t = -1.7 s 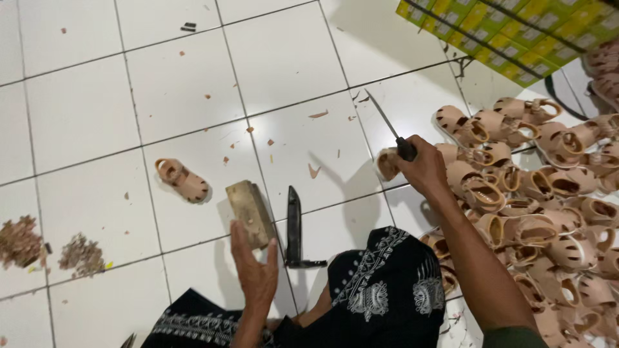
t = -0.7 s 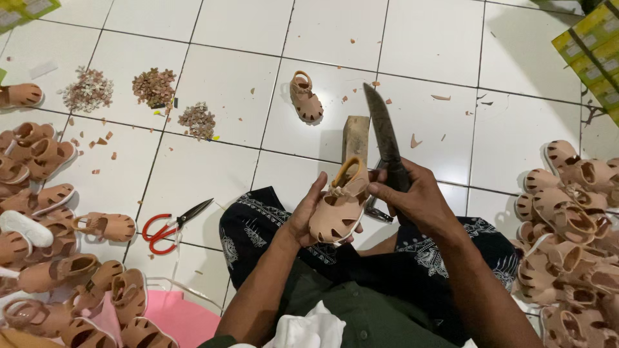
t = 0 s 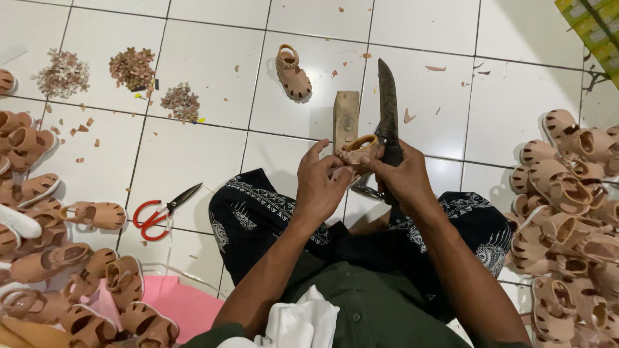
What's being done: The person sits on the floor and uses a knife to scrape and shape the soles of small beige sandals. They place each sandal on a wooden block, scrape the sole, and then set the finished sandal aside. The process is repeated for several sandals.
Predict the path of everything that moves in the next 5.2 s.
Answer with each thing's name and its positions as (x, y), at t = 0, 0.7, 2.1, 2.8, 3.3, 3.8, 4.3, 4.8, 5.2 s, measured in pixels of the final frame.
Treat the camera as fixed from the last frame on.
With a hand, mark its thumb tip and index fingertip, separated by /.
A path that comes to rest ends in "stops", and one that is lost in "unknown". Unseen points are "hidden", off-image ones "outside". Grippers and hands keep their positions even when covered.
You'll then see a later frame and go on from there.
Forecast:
knife with black handle: (389, 126) (373, 130) (369, 150) (376, 144) (335, 127) (354, 162) (359, 147) (355, 163) (355, 170)
small beige sandal: (355, 159) (356, 167) (336, 189) (338, 190) (328, 205) (333, 193) (336, 179) stops
wooden block: (346, 118) (346, 118) (346, 118) (346, 118) (339, 124) (330, 133) stops
left hand: (350, 171)/(342, 171) (355, 177)/(350, 181) (335, 175)/(334, 176) (334, 183)/(333, 184) (328, 195)/(325, 199) (330, 178)/(328, 179) (329, 160)/(324, 161) (329, 163)/(316, 165) (329, 163)/(317, 166)
right hand: (362, 160)/(374, 159) (361, 167)/(375, 160) (360, 176)/(363, 172) (361, 163)/(369, 168) (324, 153)/(346, 148) (346, 195)/(352, 180) (345, 176)/(360, 177) (360, 179)/(369, 177) (362, 178)/(370, 177)

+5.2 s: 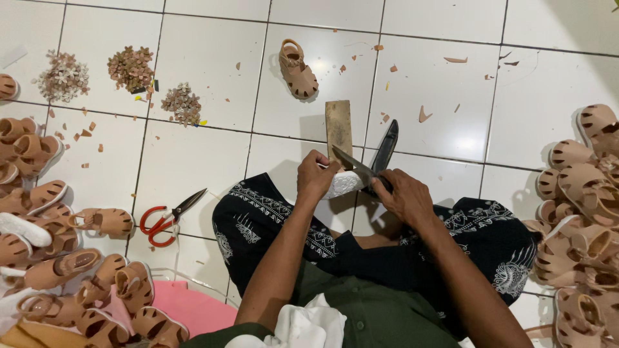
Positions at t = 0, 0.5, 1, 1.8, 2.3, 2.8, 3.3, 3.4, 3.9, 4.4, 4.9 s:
right hand: (373, 180)/(381, 177) (374, 181)/(382, 182) (374, 180)/(382, 182) (375, 181)/(386, 175) (381, 182)/(392, 175) (385, 183)/(392, 173) (382, 181)/(390, 169) (386, 180)/(391, 167) (384, 181)/(391, 168) (380, 177)/(386, 165) (373, 174)/(379, 162)

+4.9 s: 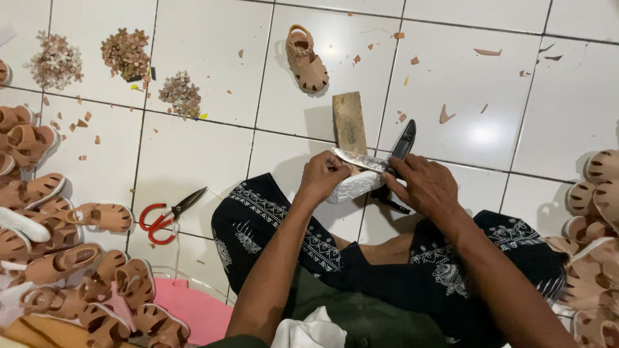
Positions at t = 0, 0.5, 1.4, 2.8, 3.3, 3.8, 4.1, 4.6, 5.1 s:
knife with black handle: (373, 164) (369, 160) (413, 150) (415, 156) (408, 147) (431, 181) (400, 178) (596, 184) (498, 145)
small beige sandal: (355, 184) (354, 183) (359, 181) (359, 206) (307, 162) (275, 76) (287, 62) (289, 70) (289, 70)
left hand: (349, 169)/(339, 170) (349, 169)/(339, 170) (349, 163)/(340, 164) (374, 229)/(337, 173) (326, 166)/(308, 154) (298, 92)/(271, 73) (294, 87)/(279, 62) (272, 156)/(259, 140) (381, 193)/(380, 156)
right hand: (385, 177)/(393, 163) (381, 173)/(390, 161) (409, 178)/(413, 183) (389, 176)/(393, 179) (385, 184)/(391, 182) (415, 203)/(417, 198) (393, 204)/(398, 194) (580, 223)/(601, 219) (472, 196)/(478, 190)

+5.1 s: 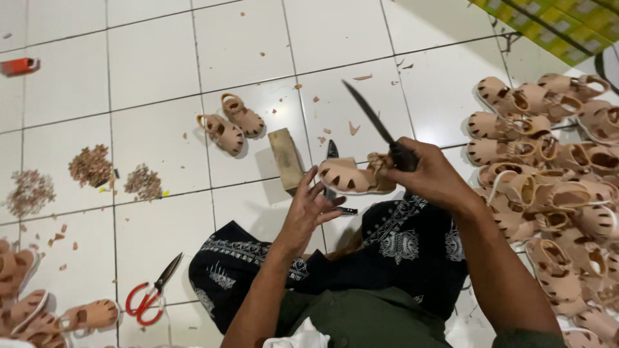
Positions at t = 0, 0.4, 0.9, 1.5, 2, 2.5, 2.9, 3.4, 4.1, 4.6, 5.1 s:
knife with black handle: (382, 130) (374, 138) (355, 150) (387, 161) (381, 168) (399, 162) (407, 159) (373, 152) (346, 148) (342, 153) (329, 185)
small beige sandal: (356, 175) (311, 191) (313, 201) (356, 205) (356, 208) (366, 203) (372, 200) (343, 194) (325, 189) (326, 191) (326, 220)
wooden block: (285, 159) (285, 159) (285, 159) (285, 159) (285, 153) (288, 172) (288, 168) (293, 167) (290, 162) stops
left hand: (318, 196)/(314, 171) (282, 203)/(292, 186) (290, 216)/(298, 199) (302, 209)/(303, 205) (313, 169)/(280, 163) (274, 184)/(291, 178) (281, 192)/(308, 190) (303, 190)/(287, 179) (324, 199)/(318, 197) (323, 202)/(318, 203) (316, 213)/(315, 214)
right hand: (383, 172)/(386, 167) (355, 177)/(363, 176) (338, 194)/(348, 190) (374, 203)/(383, 201) (372, 206)/(382, 205) (384, 202)/(393, 199) (391, 200)/(402, 198) (358, 192)/(367, 189) (336, 193)/(345, 188) (333, 194)/(343, 192) (338, 224)/(341, 202)

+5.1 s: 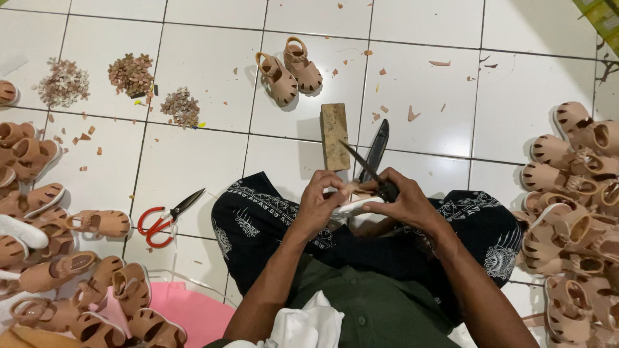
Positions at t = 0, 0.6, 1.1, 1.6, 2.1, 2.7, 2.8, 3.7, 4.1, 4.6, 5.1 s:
knife with black handle: (368, 168) (368, 146) (371, 160) (366, 177) (365, 176) (370, 178) (372, 179) (369, 179) stops
small beige sandal: (354, 201) (346, 181) (349, 180) (345, 182) stops
left hand: (347, 192)/(345, 192) (335, 164)/(330, 166) (338, 166)/(325, 163) (336, 166)/(325, 163) (335, 171)/(324, 166) (336, 174)/(327, 172) stops
right hand: (365, 209)/(374, 188) (354, 170)/(362, 172) (376, 182)/(384, 178) (377, 184)/(386, 189) (377, 184)/(390, 186) (383, 189)/(396, 182) (385, 191)/(397, 184) (380, 190)/(391, 185) stops

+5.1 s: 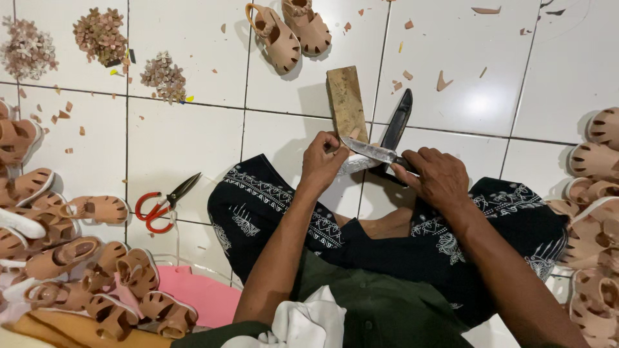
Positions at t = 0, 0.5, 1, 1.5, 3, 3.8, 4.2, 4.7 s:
knife with black handle: (382, 154) (374, 151) (380, 152) (383, 153) (370, 146) (375, 148) (373, 139) (369, 145)
right hand: (393, 169)/(407, 161) (388, 165)/(401, 156) (393, 167)/(407, 157) (397, 170)/(411, 160) (383, 162)/(397, 152) (387, 163)/(402, 155) (384, 155)/(398, 145) (383, 159)/(396, 149)

